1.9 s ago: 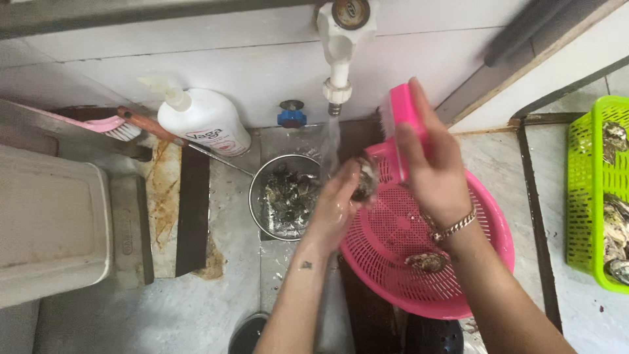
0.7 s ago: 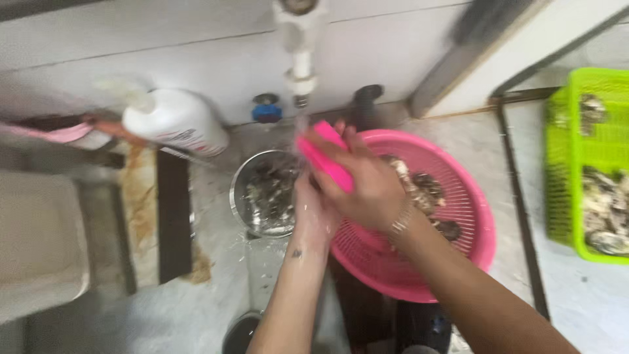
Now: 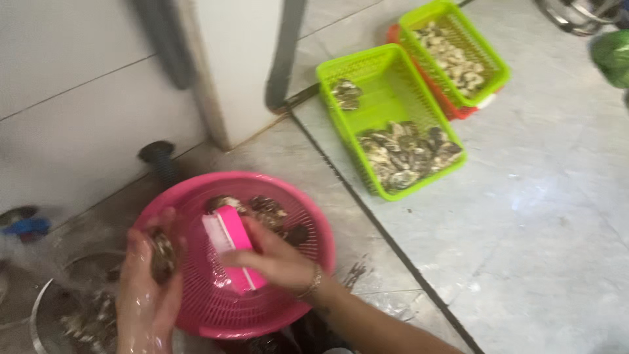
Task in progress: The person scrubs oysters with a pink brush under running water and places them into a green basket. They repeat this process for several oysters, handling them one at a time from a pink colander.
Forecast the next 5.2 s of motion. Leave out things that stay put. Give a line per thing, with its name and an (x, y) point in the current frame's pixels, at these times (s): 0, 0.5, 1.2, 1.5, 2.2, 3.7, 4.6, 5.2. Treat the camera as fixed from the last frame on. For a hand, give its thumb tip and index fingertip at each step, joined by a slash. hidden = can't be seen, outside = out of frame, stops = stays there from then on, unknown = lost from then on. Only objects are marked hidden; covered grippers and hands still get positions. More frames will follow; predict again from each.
pink scrub brush: (234, 248) (301, 237) (393, 130) (401, 110) (94, 267) (87, 305) (58, 232) (99, 263)
oyster: (162, 254) (278, 255) hidden hidden hidden hidden hidden hidden
oyster: hidden hidden (254, 275) (121, 232) hidden hidden (131, 269) hidden
left hand: (135, 240)/(162, 223) (256, 242)/(283, 231) (270, 273)/(263, 283) (133, 224)/(153, 223) (45, 228)/(71, 208) outside/(38, 226) (62, 239)/(94, 222) (45, 253)/(86, 230)
right hand: (222, 264)/(216, 228) (292, 273)/(291, 231) (385, 156)/(401, 128) (377, 131)/(400, 113) (76, 261)/(65, 207) (77, 282)/(67, 266) (46, 302)/(38, 257) (86, 258)/(77, 231)

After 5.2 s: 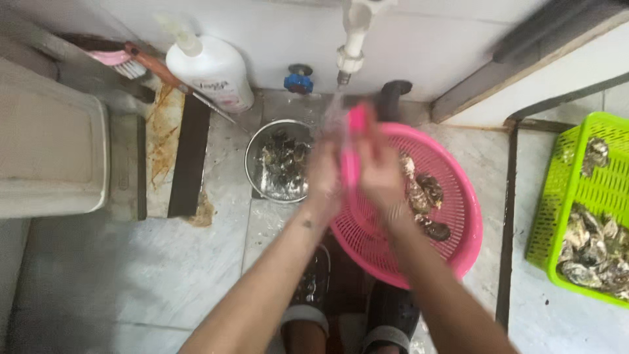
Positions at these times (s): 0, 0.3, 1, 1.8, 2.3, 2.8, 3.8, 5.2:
pink scrub brush: (352, 146) (340, 151) (341, 161) (349, 134) (388, 161) (397, 116) (334, 143) (336, 139)
oyster: hidden hidden hidden hidden (326, 136) (366, 142) hidden hidden
left hand: (335, 115)/(352, 116) (335, 94)/(345, 107) (338, 118)/(340, 124) (337, 129)/(353, 130) (312, 110)/(333, 103) (370, 131)/(371, 128) (318, 116)/(330, 97) (306, 86)/(344, 86)
right hand: (353, 137)/(355, 115) (347, 135)/(357, 104) (344, 146)/(349, 119) (350, 129)/(353, 106) (378, 160)/(391, 134) (407, 105)/(421, 73) (323, 146)/(326, 126) (329, 143)/(336, 103)

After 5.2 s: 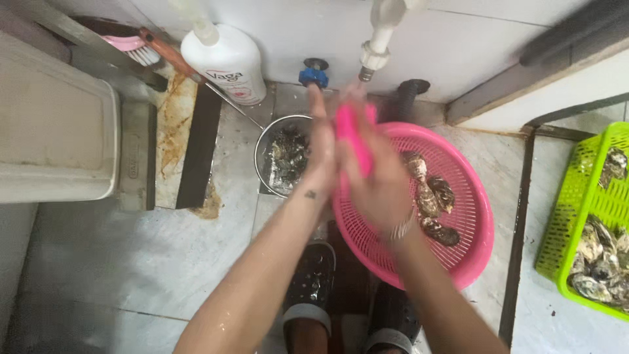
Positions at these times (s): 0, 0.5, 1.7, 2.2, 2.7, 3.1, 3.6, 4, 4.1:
pink scrub brush: (354, 140) (372, 113) (363, 175) (381, 184) (371, 181) (363, 168) (392, 115) (411, 163) (414, 158)
oyster: hidden (351, 157) (349, 146) (348, 140) (364, 131) (368, 142) (372, 157) (363, 142) (370, 142)
left hand: (327, 84)/(363, 86) (348, 121)/(372, 127) (362, 119)/(369, 121) (351, 114)/(363, 104) (359, 109)/(371, 105) (344, 120)/(361, 113) (360, 137)/(375, 125) (358, 109)/(372, 104) (369, 107)/(378, 98)
right hand: (346, 144)/(357, 103) (361, 118)/(374, 82) (379, 167)/(377, 144) (387, 189)/(390, 158) (358, 183)/(373, 151) (357, 162)/(369, 126) (380, 118)/(390, 81) (418, 158)/(424, 129) (415, 143)/(425, 107)

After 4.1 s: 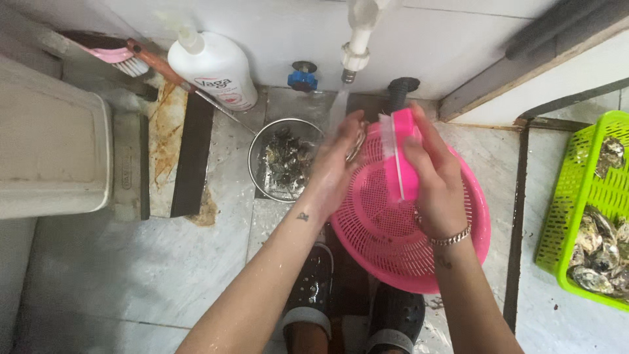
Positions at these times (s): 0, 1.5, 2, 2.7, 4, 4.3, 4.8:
pink scrub brush: (401, 155) (352, 154) (400, 157) (354, 148) (374, 131) (409, 91) (366, 117)
oyster: (357, 142) hidden (341, 132) hidden hidden (370, 157) (342, 154)
left hand: (351, 107)/(363, 97) (331, 113)/(354, 121) (339, 98)/(361, 102) (349, 118)/(350, 98) (357, 149)/(367, 152) (354, 147)/(369, 155) (338, 138)/(348, 153)
right hand: (401, 140)/(410, 104) (335, 161)/(346, 129) (411, 152)/(415, 126) (354, 147)/(358, 113) (358, 136)/(370, 105) (341, 152)/(350, 125) (357, 121)/(368, 83)

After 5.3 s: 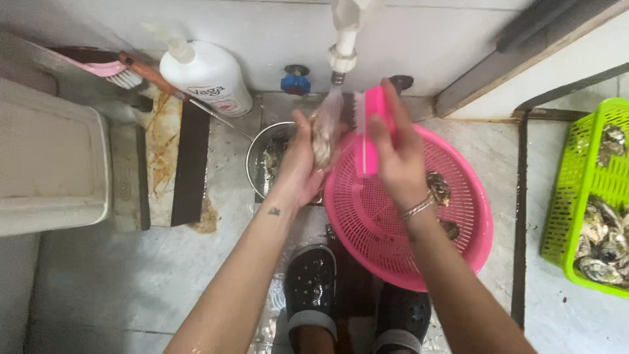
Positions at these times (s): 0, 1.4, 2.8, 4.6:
pink scrub brush: (371, 130) (387, 130) (358, 130) (348, 163)
oyster: (322, 141) (345, 139) hidden hidden
left hand: (297, 112)/(328, 116) (334, 127)/(341, 124) (332, 137)/(341, 137) (325, 136)/(341, 119)
right hand: (371, 120)/(383, 81) (396, 119)/(405, 86) (351, 128)/(353, 101) (344, 164)/(342, 145)

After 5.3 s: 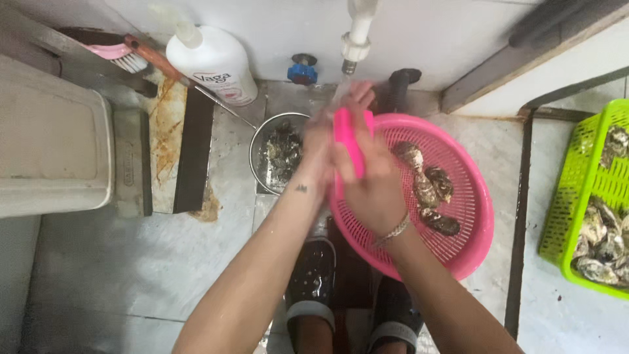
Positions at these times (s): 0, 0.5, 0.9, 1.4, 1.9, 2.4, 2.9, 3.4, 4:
pink scrub brush: (351, 146) (379, 106) (361, 111) (406, 182) (470, 211) outside outside outside outside
oyster: hidden (351, 136) (347, 138) (343, 139) (439, 183) outside outside outside outside
oyster: (425, 191) (425, 191) (425, 191) (425, 191) (425, 191) (425, 191) (411, 206) (344, 143) (336, 144)
left hand: (347, 111)/(357, 84) (346, 113)/(358, 96) (333, 107)/(351, 101) (349, 116)/(346, 116) (402, 147)/(420, 154) (386, 217)/(397, 194) (391, 219)/(402, 192) (340, 115)/(348, 106) (335, 112)/(343, 111)
right hand: (351, 146)/(357, 115) (375, 100)/(391, 65) (347, 124)/(354, 85) (419, 171)/(403, 162) (449, 204)/(479, 179) outside outside outside outside

